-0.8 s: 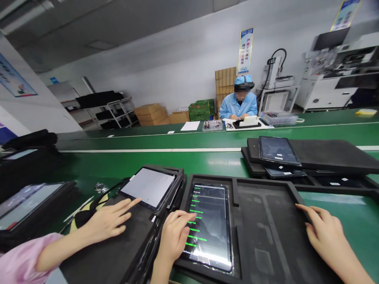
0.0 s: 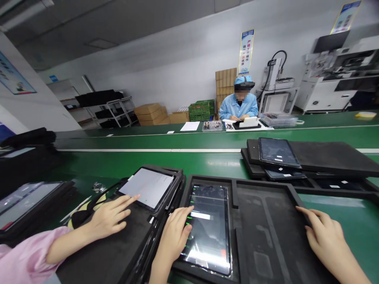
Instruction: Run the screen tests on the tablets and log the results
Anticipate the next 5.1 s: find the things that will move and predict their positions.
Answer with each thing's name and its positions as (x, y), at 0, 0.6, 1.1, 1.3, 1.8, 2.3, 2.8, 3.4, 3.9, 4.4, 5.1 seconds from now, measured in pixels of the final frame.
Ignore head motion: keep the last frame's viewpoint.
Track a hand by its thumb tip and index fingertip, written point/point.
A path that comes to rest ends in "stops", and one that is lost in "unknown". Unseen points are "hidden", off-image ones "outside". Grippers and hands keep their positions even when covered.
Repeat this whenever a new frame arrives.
left hand: (191, 226)/(194, 208) (206, 205)/(213, 194) (220, 202)/(219, 197) (223, 206)/(221, 197) (213, 188)/(215, 194) (214, 179)/(211, 187) (213, 181)/(209, 184) (225, 190)/(216, 185) (230, 202)/(222, 185) (229, 197)/(223, 185) (220, 178)/(218, 184)
right hand: (307, 224)/(297, 210) (306, 224)/(296, 209) (303, 222)/(289, 207) (305, 222)/(291, 207) (306, 223)/(291, 207) (306, 223)/(289, 205) (312, 224)/(291, 197) (307, 225)/(290, 208) stops

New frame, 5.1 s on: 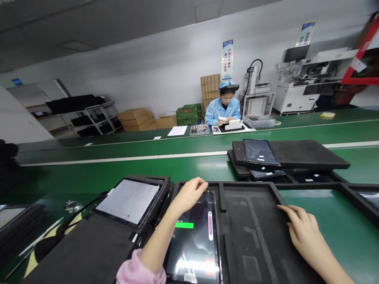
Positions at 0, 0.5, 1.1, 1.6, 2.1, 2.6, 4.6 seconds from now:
left hand: (206, 184)/(206, 190) (203, 245)/(205, 226) (221, 248)/(219, 220) (208, 191)/(204, 185) unknown
right hand: (289, 221)/(277, 207) (290, 221)/(278, 208) (291, 221)/(278, 209) (289, 219)/(275, 206) (288, 219)/(269, 198) (289, 218)/(270, 198) outside

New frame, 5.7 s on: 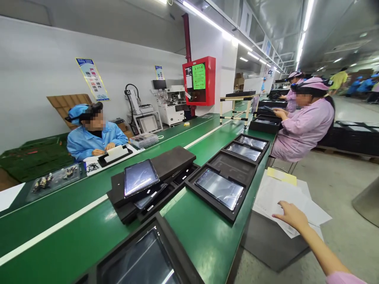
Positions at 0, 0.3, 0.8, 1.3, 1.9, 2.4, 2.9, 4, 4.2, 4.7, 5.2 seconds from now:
printed paper log sheet: (284, 201) (284, 201) (285, 199) (258, 210) (213, 228) (217, 227) stops
white pen: hidden hidden hidden hidden (242, 218) (201, 223) (211, 220) (201, 228) stops
black foam tray holding two tablets: (133, 264) (133, 264) outside outside outside outside stops
right hand: (275, 211)/(276, 205) (277, 220)/(278, 220) (289, 207)/(292, 212) unknown

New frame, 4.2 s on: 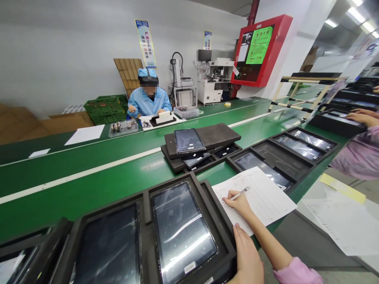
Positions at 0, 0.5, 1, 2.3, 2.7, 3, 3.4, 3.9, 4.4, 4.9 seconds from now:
white pen: (239, 194) (239, 194) (239, 194) (238, 193) (242, 191) (243, 191) (254, 191) (245, 194) (266, 198) (263, 195)
right hand: (223, 198)/(231, 203) (221, 197)/(231, 203) (221, 197)/(231, 203) (221, 196)/(231, 203) (223, 194)/(232, 201) (225, 191)/(234, 200) (234, 185)/(241, 196) (226, 192)/(233, 199) (253, 184)/(252, 195) (251, 183)/(249, 194)

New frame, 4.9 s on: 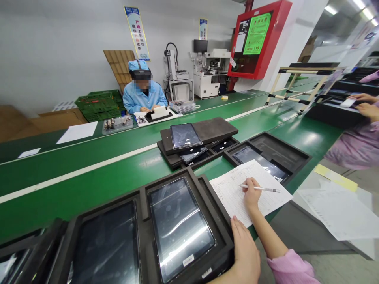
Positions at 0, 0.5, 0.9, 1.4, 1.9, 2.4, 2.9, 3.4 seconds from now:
white pen: (259, 188) (238, 186) stops
right hand: (247, 177)/(246, 188) (221, 189)/(230, 196) (219, 188)/(229, 196) (219, 188)/(229, 195) (219, 188)/(229, 196) (220, 187)/(229, 196) (220, 187)/(229, 195) (223, 184)/(231, 193)

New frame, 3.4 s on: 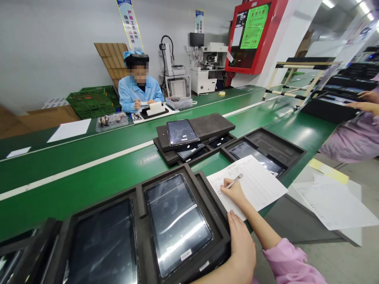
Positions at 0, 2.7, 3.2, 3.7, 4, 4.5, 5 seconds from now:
white pen: (234, 181) (232, 164) (235, 163) stops
black foam slab with tablet on top: (195, 130) hidden (197, 130) (195, 126) (189, 127) (190, 130) (192, 131)
right hand: (220, 180)/(228, 188) (227, 154)/(222, 158) stops

